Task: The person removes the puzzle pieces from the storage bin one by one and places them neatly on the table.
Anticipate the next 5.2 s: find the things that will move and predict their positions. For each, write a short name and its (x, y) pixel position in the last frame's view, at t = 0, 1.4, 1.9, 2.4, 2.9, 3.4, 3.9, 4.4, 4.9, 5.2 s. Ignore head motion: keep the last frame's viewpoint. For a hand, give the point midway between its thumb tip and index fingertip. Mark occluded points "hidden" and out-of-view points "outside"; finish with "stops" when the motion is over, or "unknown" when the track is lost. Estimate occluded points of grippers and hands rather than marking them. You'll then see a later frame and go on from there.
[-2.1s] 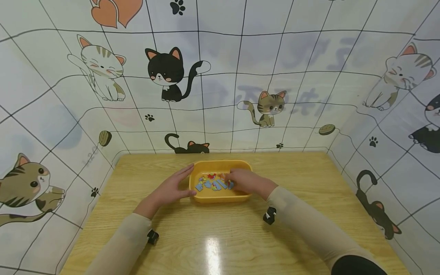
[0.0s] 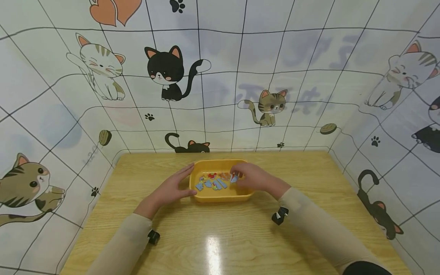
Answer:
blue puzzle piece with dark red marking: (234, 178) (261, 165) (261, 170) stops
right hand: (237, 178) (262, 166) (263, 169) (261, 173) (263, 173) (262, 172) (254, 165) (240, 170) (231, 174) (230, 175)

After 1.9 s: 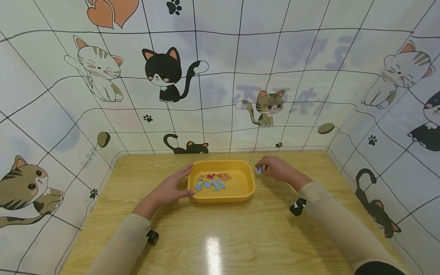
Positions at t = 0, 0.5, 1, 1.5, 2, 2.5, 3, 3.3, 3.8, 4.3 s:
right hand: (262, 169) (260, 173) (261, 173) (261, 172) (253, 165) (238, 170) (230, 174) (228, 176) stops

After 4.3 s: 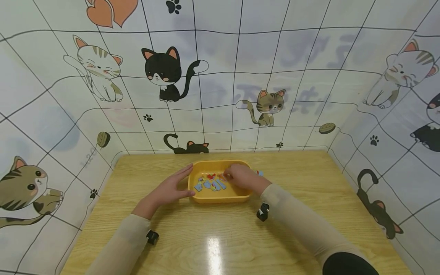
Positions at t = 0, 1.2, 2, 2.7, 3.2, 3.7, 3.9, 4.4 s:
orange puzzle piece: (225, 176) (225, 178) (233, 170) (242, 165) (253, 163) (264, 164) (266, 165) (268, 171)
right hand: (229, 179) (230, 180) (233, 172) (242, 167) (254, 164) (264, 164) (267, 166) (269, 171)

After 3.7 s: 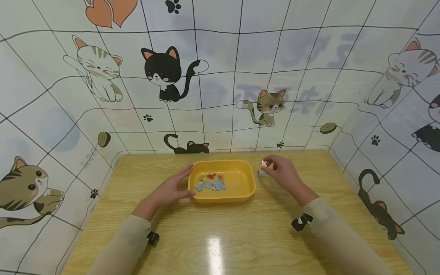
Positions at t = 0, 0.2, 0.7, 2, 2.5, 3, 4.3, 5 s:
orange puzzle piece: (264, 163) (266, 165) (268, 171) (268, 174) (267, 174) hidden (267, 173) (267, 173)
right hand: (265, 164) (267, 165) (270, 170) (269, 174) (269, 173) (263, 167) (223, 179) (223, 181)

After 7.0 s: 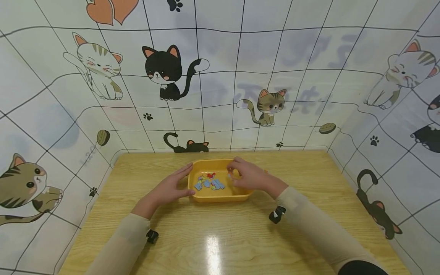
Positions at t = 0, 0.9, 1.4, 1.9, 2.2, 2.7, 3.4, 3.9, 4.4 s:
orange patterned puzzle piece: (231, 175) (242, 172) (251, 171) (259, 169) (264, 168) (271, 169) (274, 171) stops
right hand: (233, 176) (244, 173) (252, 171) (261, 169) (266, 168) (273, 168) (277, 171) (277, 173) (276, 175)

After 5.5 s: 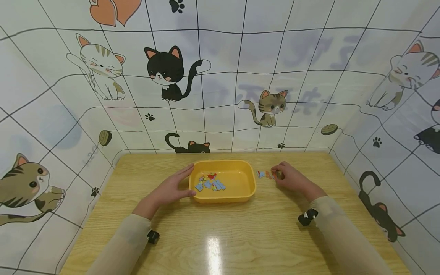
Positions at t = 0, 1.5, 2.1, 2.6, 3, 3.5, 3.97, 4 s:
long light blue puzzle piece: (221, 185) (221, 185) (221, 185) (220, 185) (220, 184) (223, 181) (226, 177) (226, 177)
right hand: (277, 175) (229, 181) (222, 186) (221, 187) (221, 187) (224, 183) (225, 178) (226, 178)

